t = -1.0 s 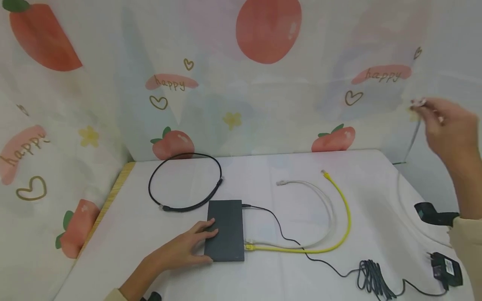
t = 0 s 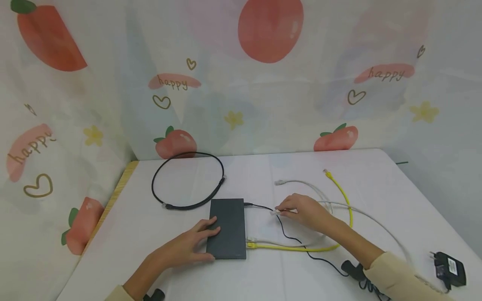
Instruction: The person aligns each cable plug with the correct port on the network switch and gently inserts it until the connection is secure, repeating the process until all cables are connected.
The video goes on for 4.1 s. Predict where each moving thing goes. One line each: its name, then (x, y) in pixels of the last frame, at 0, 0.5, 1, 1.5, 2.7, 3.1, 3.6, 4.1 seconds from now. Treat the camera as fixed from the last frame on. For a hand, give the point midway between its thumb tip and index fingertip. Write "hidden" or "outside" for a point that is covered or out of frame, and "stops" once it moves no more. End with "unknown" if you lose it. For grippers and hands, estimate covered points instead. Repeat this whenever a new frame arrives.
long white ethernet cable: (364, 214) (356, 220) (352, 219) (351, 219) (352, 222) (348, 221) stops
right hand: (287, 213) (269, 230) (263, 233) (260, 234) (257, 228) (239, 180) (231, 182) (230, 179)

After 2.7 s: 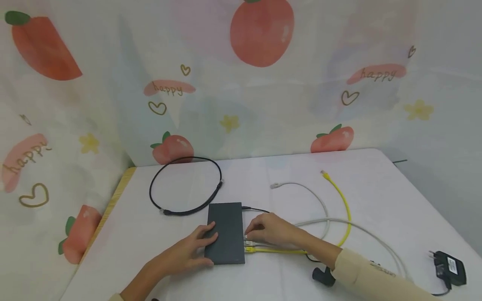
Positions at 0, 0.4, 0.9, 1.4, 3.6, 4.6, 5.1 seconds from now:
black ethernet cable: (184, 157) (184, 157) (181, 156) (182, 157) hidden (313, 194) (313, 192)
right hand: (255, 231) (237, 183) (229, 185) (228, 183) unknown

